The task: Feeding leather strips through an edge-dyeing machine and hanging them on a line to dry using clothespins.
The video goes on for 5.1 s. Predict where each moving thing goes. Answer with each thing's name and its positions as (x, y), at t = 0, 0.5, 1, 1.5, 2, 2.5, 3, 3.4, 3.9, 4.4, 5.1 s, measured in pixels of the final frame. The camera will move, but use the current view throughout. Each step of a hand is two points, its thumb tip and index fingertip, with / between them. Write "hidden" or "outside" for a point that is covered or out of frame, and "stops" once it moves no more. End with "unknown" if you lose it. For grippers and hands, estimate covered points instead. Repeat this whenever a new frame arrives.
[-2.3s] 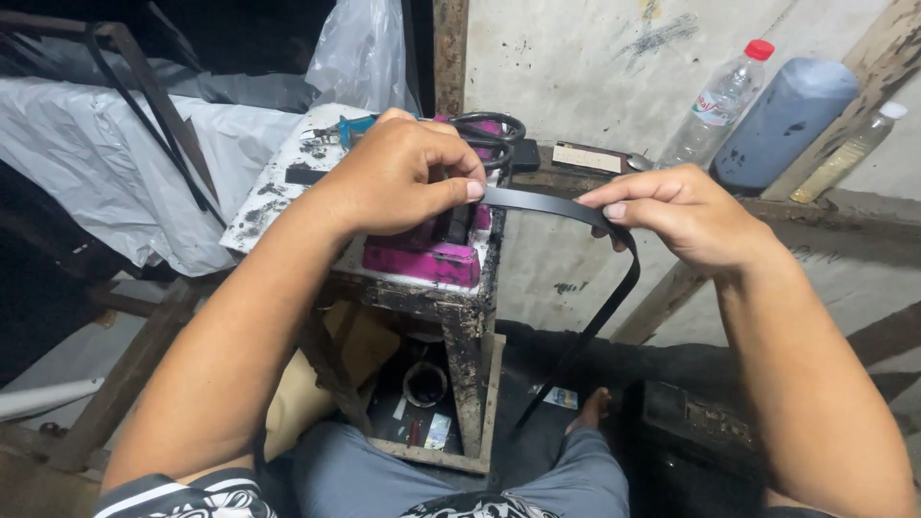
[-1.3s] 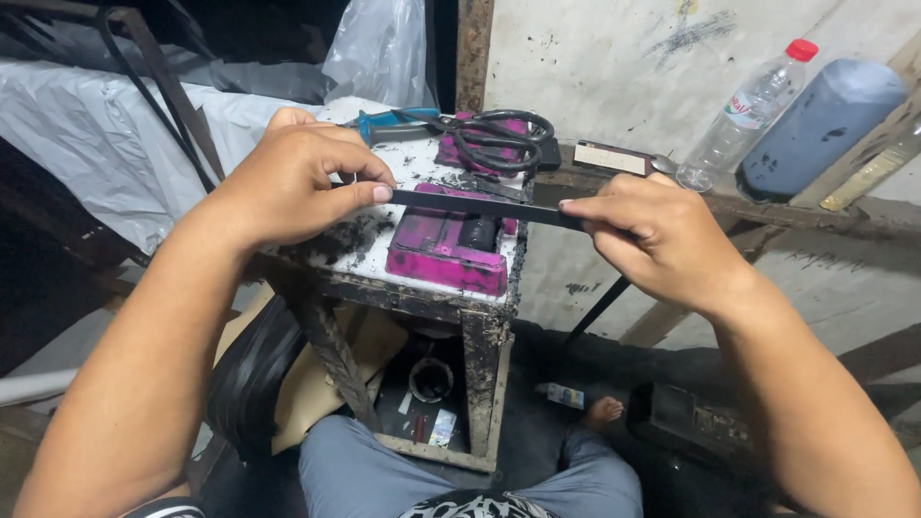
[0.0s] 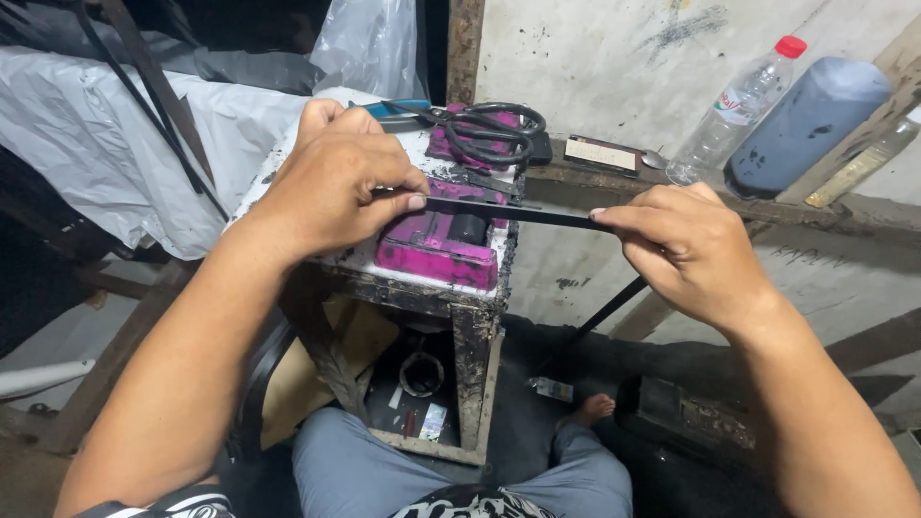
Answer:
black leather strip: (547, 217) (594, 229) (639, 233) (586, 222) (535, 217) (533, 216) (576, 222) (603, 229) (645, 217) (717, 179) (665, 161)
left hand: (417, 202)/(421, 197) (465, 208)/(468, 206) (503, 201)/(510, 190) (439, 200)/(452, 190) (400, 199)/(397, 194) (398, 195)/(400, 194) (443, 209)/(445, 204) (462, 208)/(467, 208) (493, 213)/(496, 210) (507, 197)/(507, 197) (473, 185)/(474, 183)
right hand: (633, 243)/(600, 219) (682, 257)/(648, 233) (692, 237)/(657, 222) (657, 231)/(627, 219) (620, 240)/(582, 217) (613, 240)/(579, 219) (664, 248)/(630, 226) (694, 256)/(660, 231) (743, 238)/(701, 214) (806, 214)/(771, 181) (739, 194)/(703, 162)

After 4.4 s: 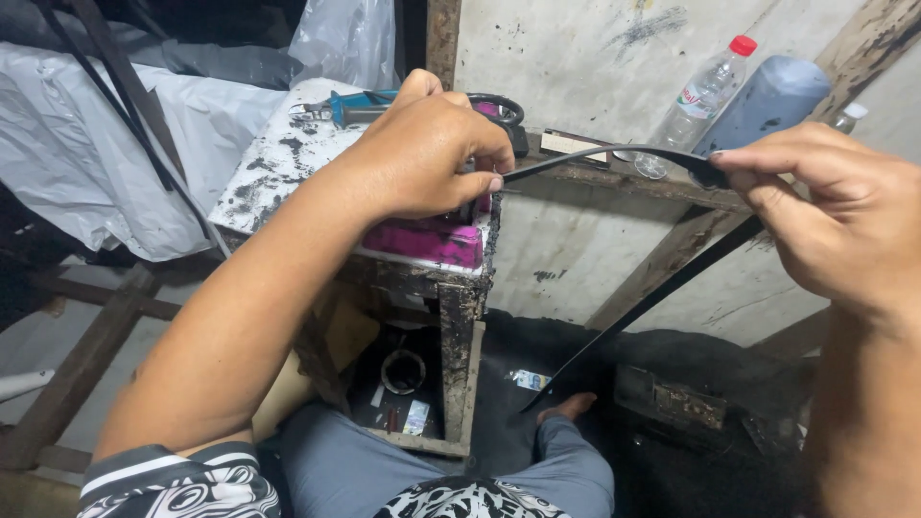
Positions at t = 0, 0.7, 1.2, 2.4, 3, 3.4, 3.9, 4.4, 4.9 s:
black leather strip: (684, 160) (636, 143) (618, 149) (661, 195) (643, 220) (649, 227) (656, 213) (659, 199) (645, 208)
left hand: (492, 181)/(492, 181) (460, 170)/(460, 168) (452, 176)/(452, 169) (467, 184)/(476, 183) (508, 171)/(521, 171) (534, 181)/(549, 183) (438, 94)/(471, 92) (377, 340)/(374, 324) (448, 359)/(439, 336)
right hand: (762, 192)/(731, 162) (703, 172)/(670, 143) (686, 182)/(652, 152) (721, 206)/(700, 176) (682, 228)/(650, 206) (674, 224)/(643, 198) (686, 215)/(662, 185) (681, 188)/(673, 153) (664, 184)/(656, 150)

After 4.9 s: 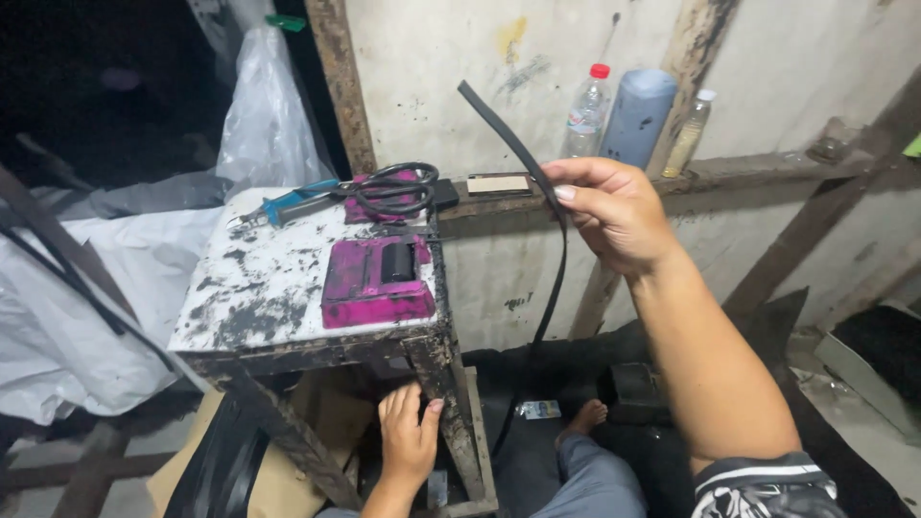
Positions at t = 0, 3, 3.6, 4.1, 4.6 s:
black leather strip: (560, 219) outside outside outside outside
right hand: (568, 196)/(552, 171) outside outside outside outside

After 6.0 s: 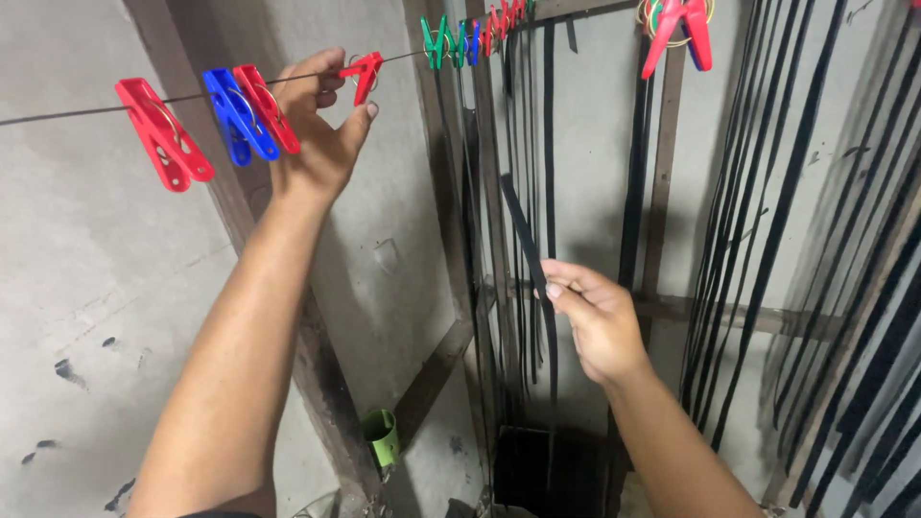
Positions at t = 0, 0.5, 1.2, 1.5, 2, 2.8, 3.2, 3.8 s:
black leather strip: (544, 295) (508, 259) (478, 240) (472, 244) (463, 246) (441, 287) (404, 289) (404, 289)
red clothespin: (364, 75) (372, 79) (389, 90) (387, 92) (383, 90) (383, 87) (362, 79) hidden
left hand: (368, 111)/(335, 56) (362, 78)/(367, 56) (377, 57)/(383, 66) (384, 64)/(386, 69) (364, 67)/(384, 59) (371, 79)/(375, 61) (333, 67)/(349, 61) (312, 345)/(324, 323)
right hand: (554, 292)/(543, 267) (514, 246)/(497, 222) (478, 213)/(464, 192) (467, 214)/(453, 192) (460, 213)/(445, 192) (454, 276)/(438, 259) (449, 306)/(428, 292) (443, 326)/(431, 317)

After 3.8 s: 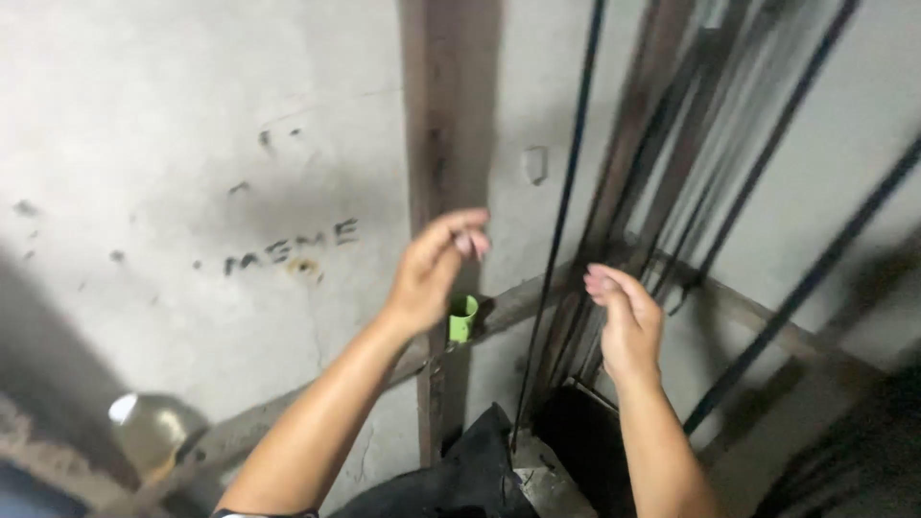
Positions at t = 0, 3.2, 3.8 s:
left hand: (465, 247)/(484, 229) outside outside

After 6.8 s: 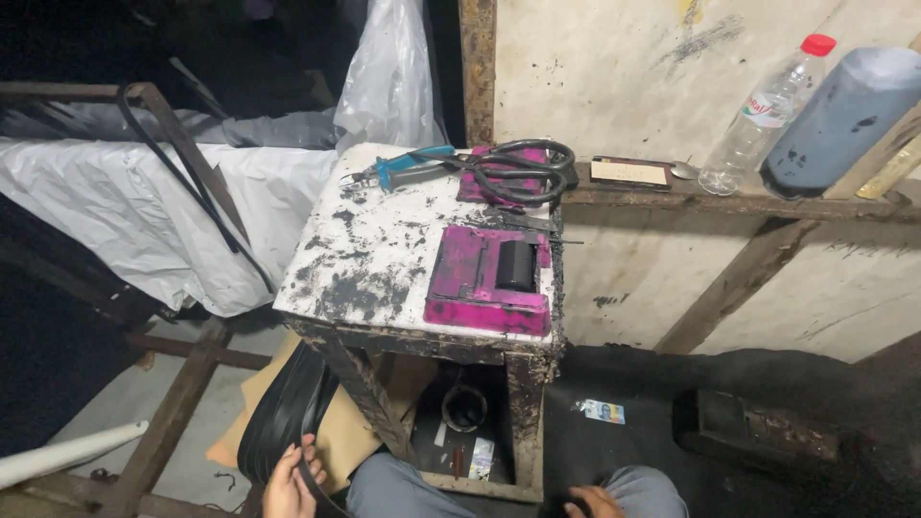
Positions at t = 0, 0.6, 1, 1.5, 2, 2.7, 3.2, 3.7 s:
black leather strip: (312, 482) (450, 493) (479, 494) (495, 429) (500, 388) (494, 373) (506, 413) (482, 426)
left hand: (293, 451)/(310, 436) (406, 477)/(410, 455) (453, 487)/(459, 470) (392, 432)/(393, 412) (377, 408)/(390, 384) (376, 404)/(400, 402) (481, 460)/(471, 394) (461, 443)/(467, 417)
right hand: (567, 506)/(572, 490) (482, 517)/(473, 513) outside/(493, 503) (548, 456)/(539, 426) (554, 404)/(552, 374) (565, 380)/(560, 362) (548, 426)/(532, 400) (522, 433)/(490, 407)

